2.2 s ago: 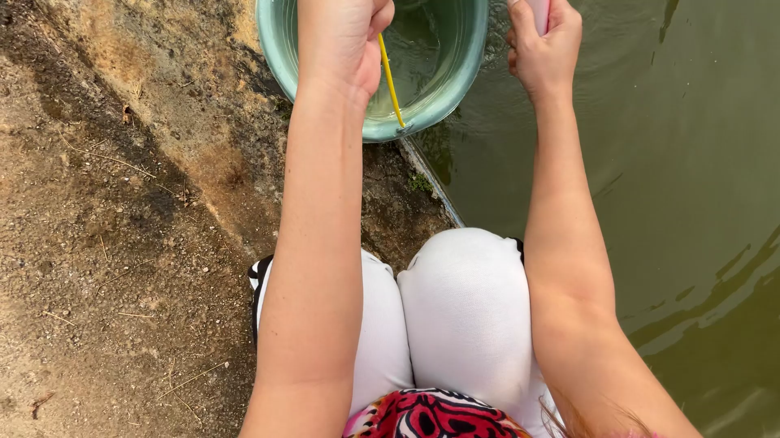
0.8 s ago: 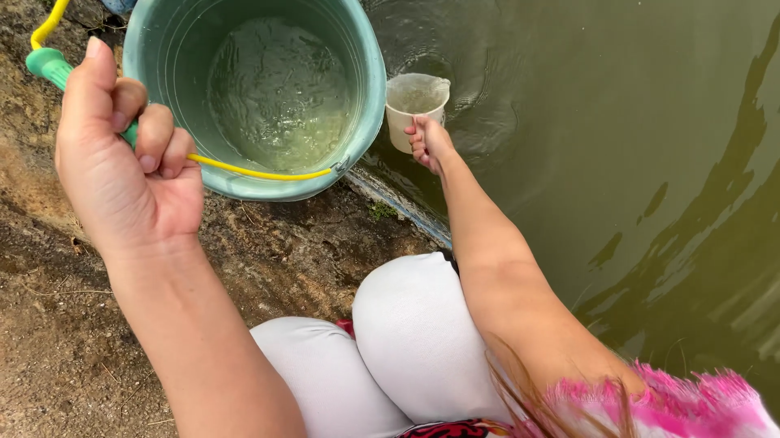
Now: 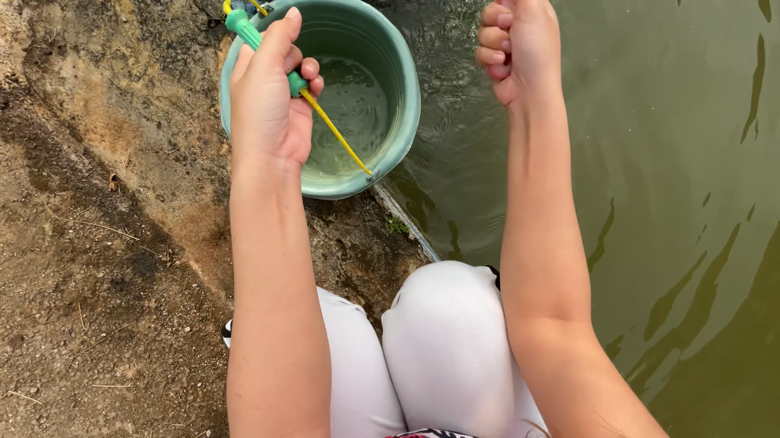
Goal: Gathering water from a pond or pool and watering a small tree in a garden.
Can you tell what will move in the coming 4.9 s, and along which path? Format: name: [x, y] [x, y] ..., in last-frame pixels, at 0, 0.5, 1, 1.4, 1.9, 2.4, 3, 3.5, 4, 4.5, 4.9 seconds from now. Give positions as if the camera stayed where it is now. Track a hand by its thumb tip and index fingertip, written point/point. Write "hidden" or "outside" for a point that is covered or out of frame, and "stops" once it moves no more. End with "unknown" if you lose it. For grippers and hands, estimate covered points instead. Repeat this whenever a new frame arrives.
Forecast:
green plastic bucket with yellow handle: [329, 100] [290, 79] [206, 219] hidden hidden hidden hidden hidden hidden hidden hidden
white water dipper with pink handle: [395, 47] outside hidden hidden hidden hidden hidden hidden hidden hidden hidden
left hand: [287, 16]/[282, 37] [252, 68]/[258, 90] [204, 203]/[207, 226] unknown
right hand: outside/[515, 5] outside unknown

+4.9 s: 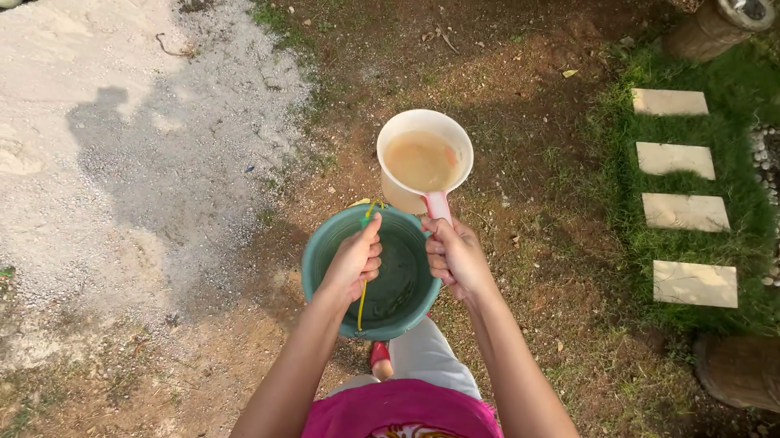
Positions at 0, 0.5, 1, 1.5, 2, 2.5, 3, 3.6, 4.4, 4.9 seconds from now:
green plastic bucket with yellow handle: [373, 271] [357, 92] outside outside outside outside outside outside outside outside
white water dipper with pink handle: [424, 158] outside outside outside outside outside outside outside outside outside
left hand: [378, 218]/[369, 243] [346, 49]/[345, 71] outside outside outside outside outside outside outside outside
right hand: [430, 220]/[429, 229] [398, 22]/[400, 34] outside outside outside outside outside outside outside outside

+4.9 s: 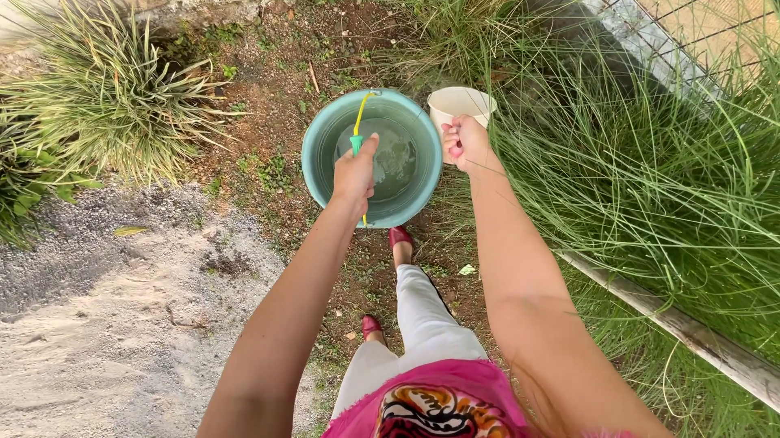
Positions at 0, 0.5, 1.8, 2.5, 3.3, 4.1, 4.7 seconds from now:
green plastic bucket with yellow handle: [372, 158] [374, 159] [292, 257] [289, 227] [332, 140] [339, 149] [339, 150]
white water dipper with pink handle: [461, 116] [476, 105] [309, 234] [296, 218] [334, 125] [341, 144] [339, 143]
left hand: [375, 135]/[372, 155] [377, 132]/[373, 152] [267, 230]/[273, 266] [243, 201]/[256, 237] [270, 156]/[288, 180] [284, 159]/[308, 180] [275, 164]/[301, 186]
right hand: [454, 119]/[447, 125] [460, 101]/[463, 102] [334, 282]/[332, 285] [364, 139]/[349, 138] outside/[562, 4] outside [511, 4]/[484, 11]

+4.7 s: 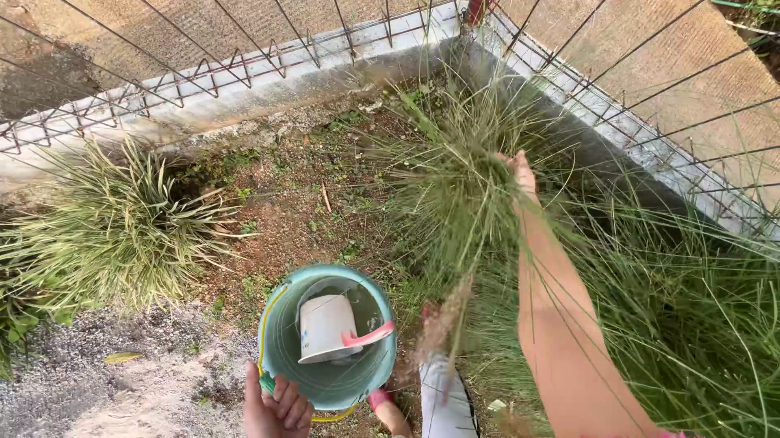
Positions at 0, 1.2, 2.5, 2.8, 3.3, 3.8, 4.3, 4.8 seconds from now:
green plastic bucket with yellow handle: [327, 338] [291, 426] outside outside outside outside outside outside
white water dipper with pink handle: [327, 328] [288, 418] outside outside outside outside outside outside
left hand: [247, 364]/[276, 396] [206, 437]/outside outside outside unknown
right hand: [520, 153]/[492, 156] [528, 173]/[503, 171] outside outside outside outside outside outside

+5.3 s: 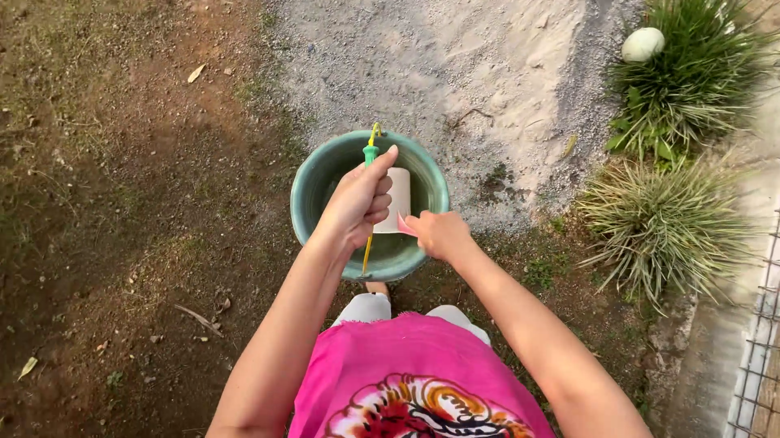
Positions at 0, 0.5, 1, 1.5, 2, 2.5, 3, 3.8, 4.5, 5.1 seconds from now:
green plastic bucket with yellow handle: [369, 206] [157, 170] [5, 169] outside outside outside outside outside outside outside
white water dipper with pink handle: [390, 201] [230, 144] [168, 98] outside outside outside outside outside outside outside
left hand: [390, 152]/[370, 176] [135, 120]/[136, 151] outside outside outside outside outside outside outside outside
right hand: [420, 236]/[415, 229] [292, 169]/[286, 145] [182, 155]/[204, 159] [15, 138]/[48, 136] outside outside outside outside outside outside

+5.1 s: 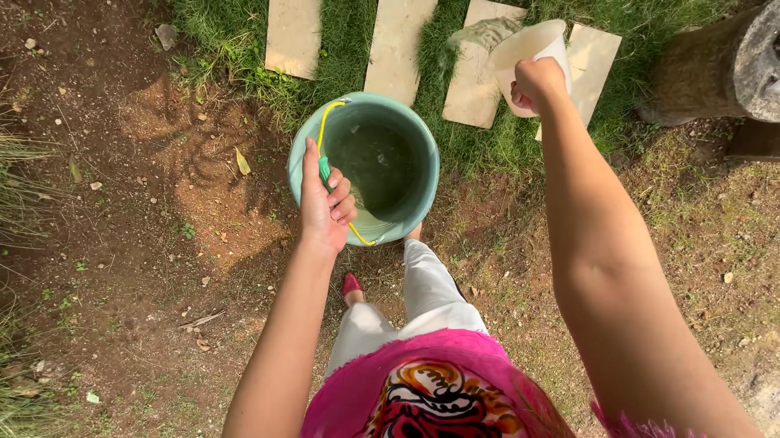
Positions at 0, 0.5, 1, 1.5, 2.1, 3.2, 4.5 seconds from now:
green plastic bucket with yellow handle: [363, 168] [373, 147] [355, 195] [347, 223] [342, 255] [385, 245] [587, 175]
white water dipper with pink handle: [531, 63] [552, 37] [510, 131] [370, 207] [371, 186] [476, 213] [720, 111]
left hand: [303, 142]/[325, 187] [315, 118]/[334, 169] [309, 148]/[330, 195] [290, 173]/[324, 215] [296, 204]/[330, 240] [321, 202]/[352, 232] [534, 141]/[541, 180]
right hand: [521, 63]/[524, 71] [563, 69]/[560, 75] [528, 178]/[518, 177] [395, 243]/[401, 231] [398, 229]/[400, 230] [500, 281]/[488, 282] [726, 133]/[709, 135]

